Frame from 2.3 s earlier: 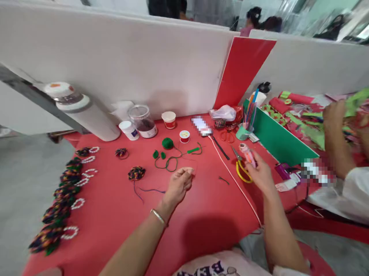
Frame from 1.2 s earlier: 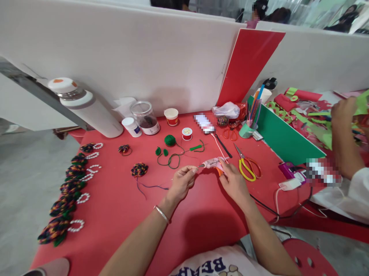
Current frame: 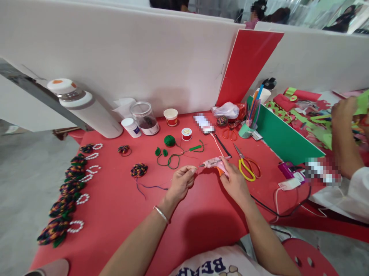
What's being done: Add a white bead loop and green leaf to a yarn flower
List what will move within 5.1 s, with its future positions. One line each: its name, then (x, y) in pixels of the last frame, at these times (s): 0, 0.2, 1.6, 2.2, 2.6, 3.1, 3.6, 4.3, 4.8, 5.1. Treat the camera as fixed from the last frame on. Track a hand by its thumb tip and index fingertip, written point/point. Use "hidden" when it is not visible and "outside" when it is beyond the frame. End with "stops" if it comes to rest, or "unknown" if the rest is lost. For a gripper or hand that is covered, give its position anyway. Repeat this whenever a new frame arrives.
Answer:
pink hot glue gun: (216, 163) (217, 164) (217, 164) (217, 164) (218, 164) (258, 150) (261, 153) stops
right hand: (225, 174)/(220, 157) (225, 173)/(223, 157) (224, 173)/(222, 158) (225, 174)/(222, 158) (225, 174)/(223, 158) (259, 155)/(262, 148) (195, 166)/(193, 165) (202, 158)/(206, 167) (195, 167)/(194, 166) (198, 169)/(194, 170)

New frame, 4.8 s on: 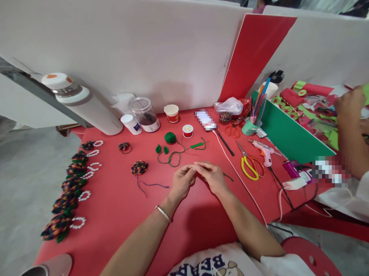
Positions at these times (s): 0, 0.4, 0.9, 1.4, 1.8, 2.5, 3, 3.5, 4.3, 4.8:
thin craft wire: (194, 163) (198, 165) (197, 166) (197, 166) (195, 166) (194, 166) (193, 169) (188, 158) hidden hidden
right hand: (196, 166)/(196, 164) (200, 168)/(195, 168) (198, 172)/(194, 172) (200, 169)/(198, 172) (198, 170)/(197, 173) (198, 168)/(197, 170) (195, 169)/(194, 171) (191, 159)/(190, 161) stops

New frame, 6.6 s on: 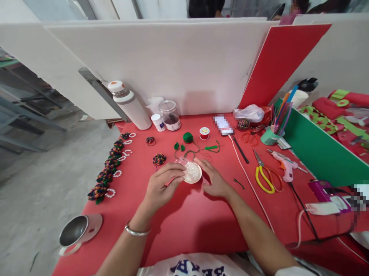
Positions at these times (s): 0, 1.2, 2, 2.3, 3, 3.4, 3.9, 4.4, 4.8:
clear bag of white beads: (186, 165) (195, 169) (193, 168) stops
left hand: (182, 176)/(187, 177) (189, 173)/(190, 167) (184, 171)/(184, 171) (185, 172)/(183, 169) (187, 171)/(184, 164) (188, 171)/(186, 163) (188, 172)/(185, 165) (189, 172)/(185, 166) (191, 173)/(186, 166)
right hand: (200, 182)/(194, 160) (207, 172)/(202, 163) (205, 167)/(203, 164) (203, 163)/(201, 163) (194, 167)/(194, 159) (194, 169)/(196, 159) (193, 169)/(193, 161) (192, 169)/(194, 164) (192, 170)/(194, 164)

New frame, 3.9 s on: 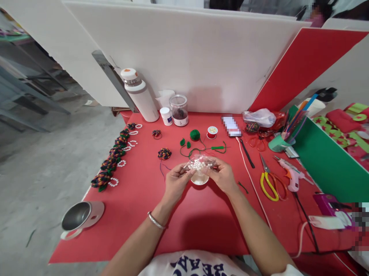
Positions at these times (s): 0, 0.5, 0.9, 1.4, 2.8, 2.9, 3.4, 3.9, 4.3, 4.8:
left hand: (195, 170)/(192, 164) (197, 171)/(193, 164) (198, 172)/(193, 164) (197, 174)/(194, 169) (195, 172)/(190, 165) (195, 172)/(191, 165) (194, 172)/(190, 169) (195, 173)/(191, 169) (191, 168)/(190, 171) (190, 164)/(189, 173)
right hand: (201, 169)/(201, 160) (200, 169)/(202, 163) (200, 169)/(201, 163) (200, 169)/(201, 160) (202, 167)/(201, 157) (202, 166)/(201, 157) (202, 168)/(203, 164) (202, 169)/(202, 163) (203, 164)/(203, 158) (212, 163)/(209, 157)

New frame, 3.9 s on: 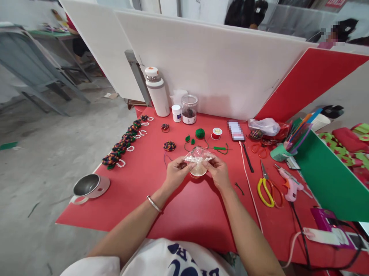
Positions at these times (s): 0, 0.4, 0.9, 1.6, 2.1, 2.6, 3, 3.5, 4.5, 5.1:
left hand: (196, 164)/(193, 161) (193, 158)/(192, 162) (192, 155)/(191, 163) (195, 162)/(194, 163) (197, 164)/(197, 164) (198, 167)/(199, 166) (197, 166)/(197, 165) (199, 166)/(199, 166) (196, 164)/(196, 167) (194, 164)/(196, 167)
right hand: (203, 161)/(204, 157) (205, 158)/(205, 154) (213, 158)/(211, 153) (208, 163)/(211, 152) (203, 164)/(206, 153) (204, 165)/(206, 155) (206, 163)/(208, 156) (204, 165)/(204, 158) (209, 162)/(208, 158) (209, 162)/(208, 158)

